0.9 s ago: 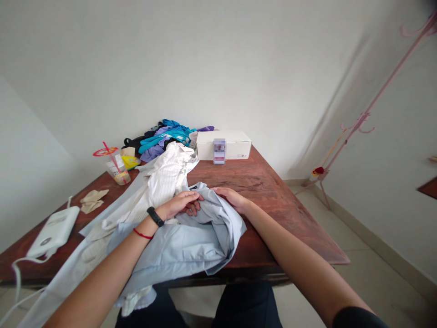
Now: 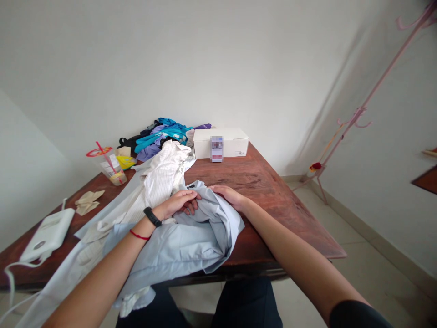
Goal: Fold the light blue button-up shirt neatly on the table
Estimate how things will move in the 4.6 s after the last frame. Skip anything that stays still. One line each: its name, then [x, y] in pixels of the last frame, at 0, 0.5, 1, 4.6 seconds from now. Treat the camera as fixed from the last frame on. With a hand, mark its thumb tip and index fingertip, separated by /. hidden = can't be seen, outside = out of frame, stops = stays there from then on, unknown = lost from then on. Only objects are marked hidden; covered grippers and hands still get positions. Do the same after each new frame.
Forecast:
light blue button-up shirt: [193, 237] [193, 237] [192, 236] [226, 222]
left hand: [200, 194]/[200, 200] [200, 194]/[201, 200] [200, 194]/[200, 200] [231, 192]/[229, 197]
right hand: [210, 189]/[204, 193] [209, 189]/[204, 193] [210, 190]/[205, 193] [282, 150]/[289, 163]

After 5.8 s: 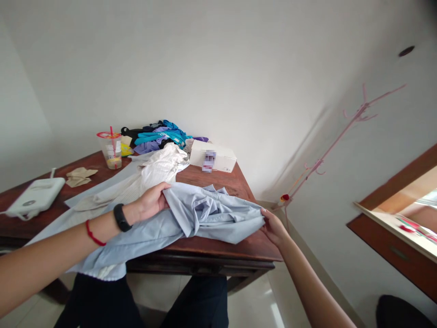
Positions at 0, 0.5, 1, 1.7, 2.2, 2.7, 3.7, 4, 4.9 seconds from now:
light blue button-up shirt: [195, 215] [200, 218] [213, 224] [192, 226] [192, 223] [194, 221] stops

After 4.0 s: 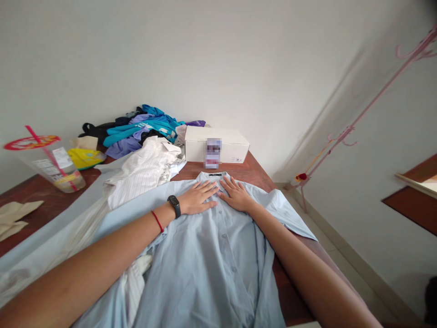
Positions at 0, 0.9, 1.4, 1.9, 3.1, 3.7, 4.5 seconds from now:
left hand: [217, 204]/[221, 188] [215, 202]/[219, 192] [214, 202]/[216, 191] [213, 201]/[215, 196] stops
right hand: [218, 193]/[220, 181] [219, 194]/[220, 182] [220, 198]/[215, 189] [221, 198]/[215, 193] [222, 195]/[218, 195] stops

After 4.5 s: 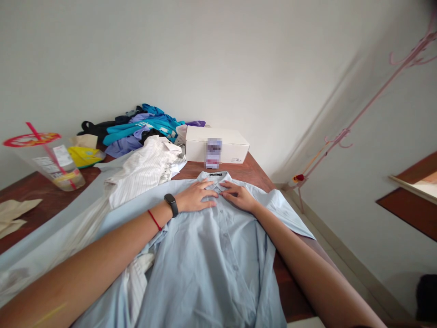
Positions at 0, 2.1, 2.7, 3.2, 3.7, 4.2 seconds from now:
light blue button-up shirt: [210, 251] [208, 250] [207, 280] [202, 265] [199, 284] [208, 284]
left hand: [216, 204]/[218, 197] [213, 199]/[216, 183] [212, 198]/[214, 185] [208, 194]/[208, 184] [216, 242]/[224, 232] [225, 214]/[227, 188]
right hand: [223, 195]/[219, 195] [318, 237]/[304, 244] [284, 232]/[280, 204] [238, 264]/[231, 241] [247, 265]/[235, 250] [232, 212]/[233, 191]

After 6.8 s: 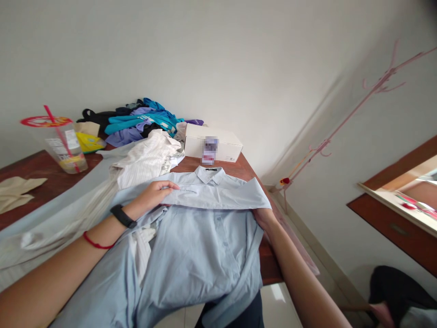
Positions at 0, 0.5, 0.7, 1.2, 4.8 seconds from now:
left hand: [175, 191]/[179, 190] [176, 192]/[177, 188] [175, 193]/[179, 190] [175, 191]/[176, 184] [184, 201]/[186, 187]
right hand: [252, 190]/[248, 181] [252, 191]/[249, 182] [252, 190]/[248, 181] [250, 191]/[247, 182] [243, 205]/[241, 199]

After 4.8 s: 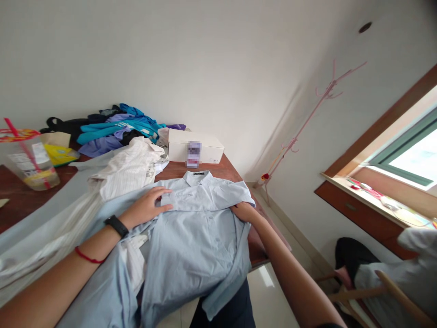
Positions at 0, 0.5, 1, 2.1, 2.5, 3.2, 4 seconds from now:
light blue button-up shirt: [195, 235] [193, 242] [196, 242] [201, 243] [201, 245] [195, 243] [195, 243]
left hand: [172, 205]/[173, 192] [161, 199]/[169, 199] [153, 200]/[169, 187] [175, 212]/[179, 202] [174, 210]/[179, 202] [166, 210]/[179, 199] [167, 209]/[179, 199]
right hand: [228, 202]/[226, 197] [245, 257]/[239, 245] [237, 262]/[243, 256] [275, 255]/[276, 254] [271, 237]/[267, 237] [234, 219]/[234, 211] [243, 217]/[244, 212]

